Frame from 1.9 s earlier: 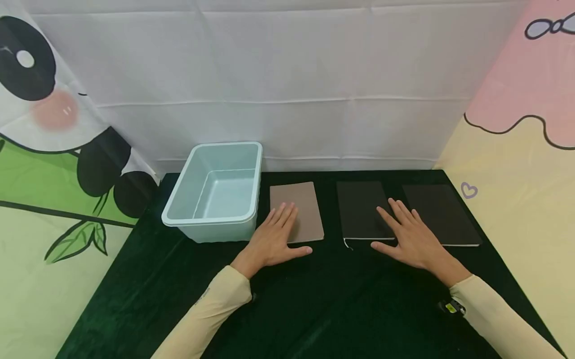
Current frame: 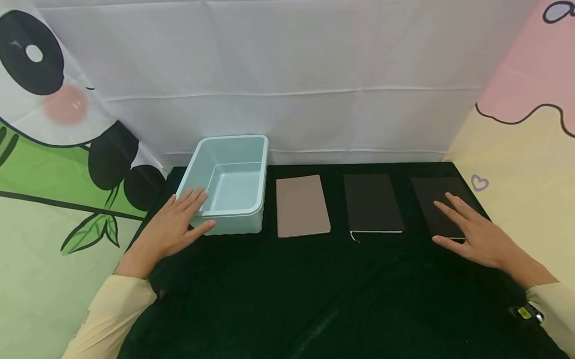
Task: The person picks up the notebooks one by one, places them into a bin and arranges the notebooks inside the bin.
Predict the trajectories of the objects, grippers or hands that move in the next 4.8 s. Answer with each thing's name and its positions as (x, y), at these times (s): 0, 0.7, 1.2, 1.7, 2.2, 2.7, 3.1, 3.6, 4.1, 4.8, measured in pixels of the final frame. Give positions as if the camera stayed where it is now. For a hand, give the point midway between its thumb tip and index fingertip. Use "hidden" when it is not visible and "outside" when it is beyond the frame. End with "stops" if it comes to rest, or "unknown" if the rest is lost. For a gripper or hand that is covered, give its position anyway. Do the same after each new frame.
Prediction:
left hand: (203, 209) (188, 211) (184, 212) (181, 212) (186, 214) stops
right hand: (427, 220) (441, 217) (452, 218) (464, 217) (471, 218) (474, 217) (473, 222) (469, 225) (467, 225) (464, 223)

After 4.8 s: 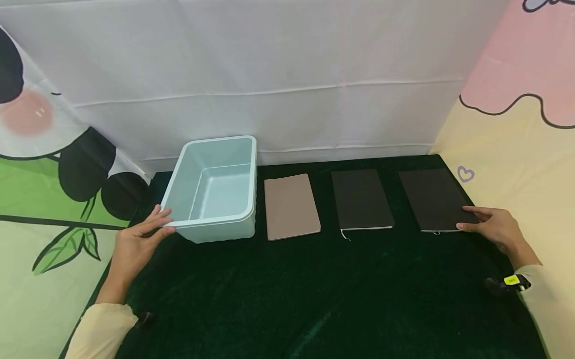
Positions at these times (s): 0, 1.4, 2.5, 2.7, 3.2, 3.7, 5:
black notebook: (437, 198) (437, 198) (377, 164) (359, 158) (308, 147) (267, 145) hidden
right hand: (451, 216) (455, 214) (404, 179) (384, 171) (332, 158) (289, 153) unknown

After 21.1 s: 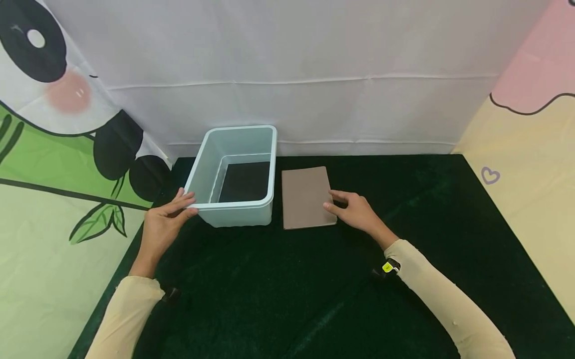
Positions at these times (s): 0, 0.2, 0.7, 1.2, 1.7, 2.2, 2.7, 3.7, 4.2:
tan notebook: (308, 197) (308, 197) (308, 197) (308, 197) (307, 197) (307, 196) (308, 198) (310, 195) (317, 189)
right hand: (319, 198) (318, 204) (317, 210) (314, 212) (315, 211) (314, 211) (314, 209) (319, 202) (327, 196)

